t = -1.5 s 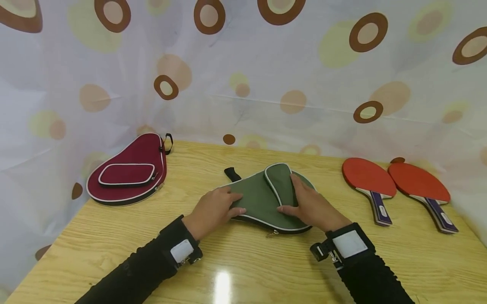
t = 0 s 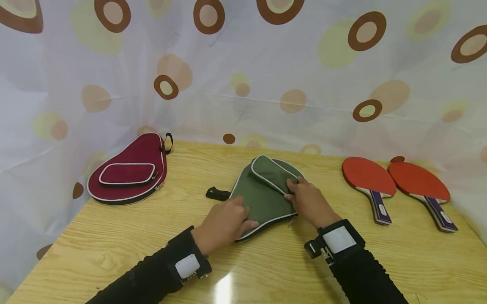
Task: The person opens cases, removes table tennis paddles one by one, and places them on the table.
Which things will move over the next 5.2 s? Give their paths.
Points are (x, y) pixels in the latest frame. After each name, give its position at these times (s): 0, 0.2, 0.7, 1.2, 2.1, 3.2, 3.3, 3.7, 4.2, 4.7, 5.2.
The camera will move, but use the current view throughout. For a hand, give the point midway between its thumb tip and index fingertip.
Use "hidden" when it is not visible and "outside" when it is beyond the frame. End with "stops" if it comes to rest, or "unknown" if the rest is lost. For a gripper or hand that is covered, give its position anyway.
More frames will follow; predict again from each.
left hand: (255, 221) (258, 228) (274, 233) (283, 230) (283, 230) unknown
right hand: (289, 188) (289, 186) (285, 182) (280, 178) unknown

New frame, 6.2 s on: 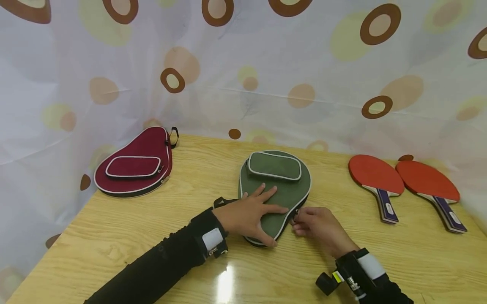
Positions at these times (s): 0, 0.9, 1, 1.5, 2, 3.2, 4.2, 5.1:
green paddle case: (272, 192) (273, 187) (273, 187) (271, 186) (266, 183) (254, 180) (253, 182) (250, 184)
left hand: (286, 224) (276, 220) (276, 220) (281, 218) (284, 214) (284, 204) (278, 195) (277, 187)
right hand: (298, 213) (294, 221) (293, 223) (285, 228) (285, 233) (300, 233) (300, 233) (291, 231)

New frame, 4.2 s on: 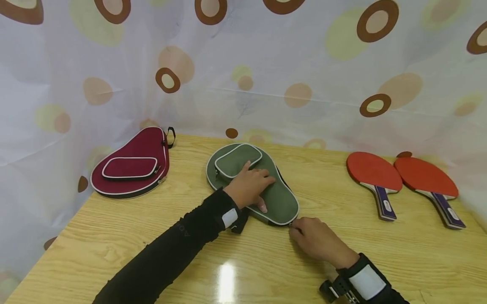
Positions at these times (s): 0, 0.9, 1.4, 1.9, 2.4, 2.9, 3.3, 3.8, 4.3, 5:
green paddle case: (250, 181) (247, 183) (247, 183) (249, 182) (262, 182) (271, 185) (278, 187) (279, 187) (280, 188) (260, 187)
left hand: (275, 193) (275, 186) (282, 193) (284, 196) (283, 199) (283, 205) (281, 214) (283, 215) (292, 199) (241, 152)
right hand: (297, 231) (289, 230) (282, 231) (296, 198) (293, 215) (290, 223) (290, 231) (294, 226) (295, 204) (251, 199)

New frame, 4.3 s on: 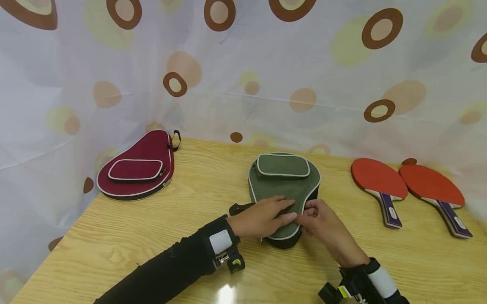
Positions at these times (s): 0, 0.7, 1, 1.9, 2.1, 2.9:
green paddle case: (285, 193) (265, 191) (258, 192) (252, 195) stops
left hand: (297, 204) (247, 156) (227, 156) (248, 194) stops
right hand: (300, 209) (256, 203) (274, 201) (292, 199) (292, 200) (299, 194)

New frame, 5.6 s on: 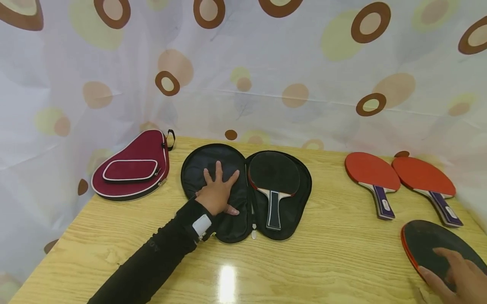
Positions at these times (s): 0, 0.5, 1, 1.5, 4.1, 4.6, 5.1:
black-faced table tennis paddle: (274, 182) (274, 182) (269, 179) (270, 179) hidden hidden (371, 238)
right hand: (423, 250) (301, 205) (277, 195) (279, 193) unknown

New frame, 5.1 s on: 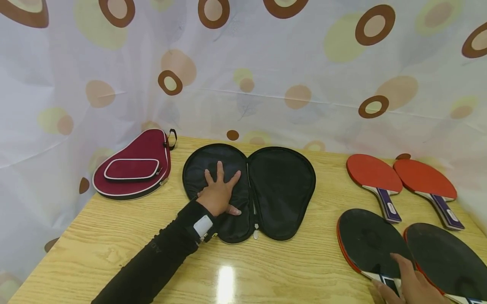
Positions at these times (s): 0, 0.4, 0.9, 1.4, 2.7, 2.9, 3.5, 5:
green paddle case: (250, 191) (250, 191) (250, 191) (249, 192) (264, 189) (268, 190) (263, 194) (262, 211)
left hand: (245, 190) (245, 190) (245, 190) (245, 190) (235, 151) (268, 165) (287, 208) (238, 198)
right hand: (383, 262) (345, 200) (295, 175) (278, 199) (274, 202) (273, 204) (303, 206) (284, 193)

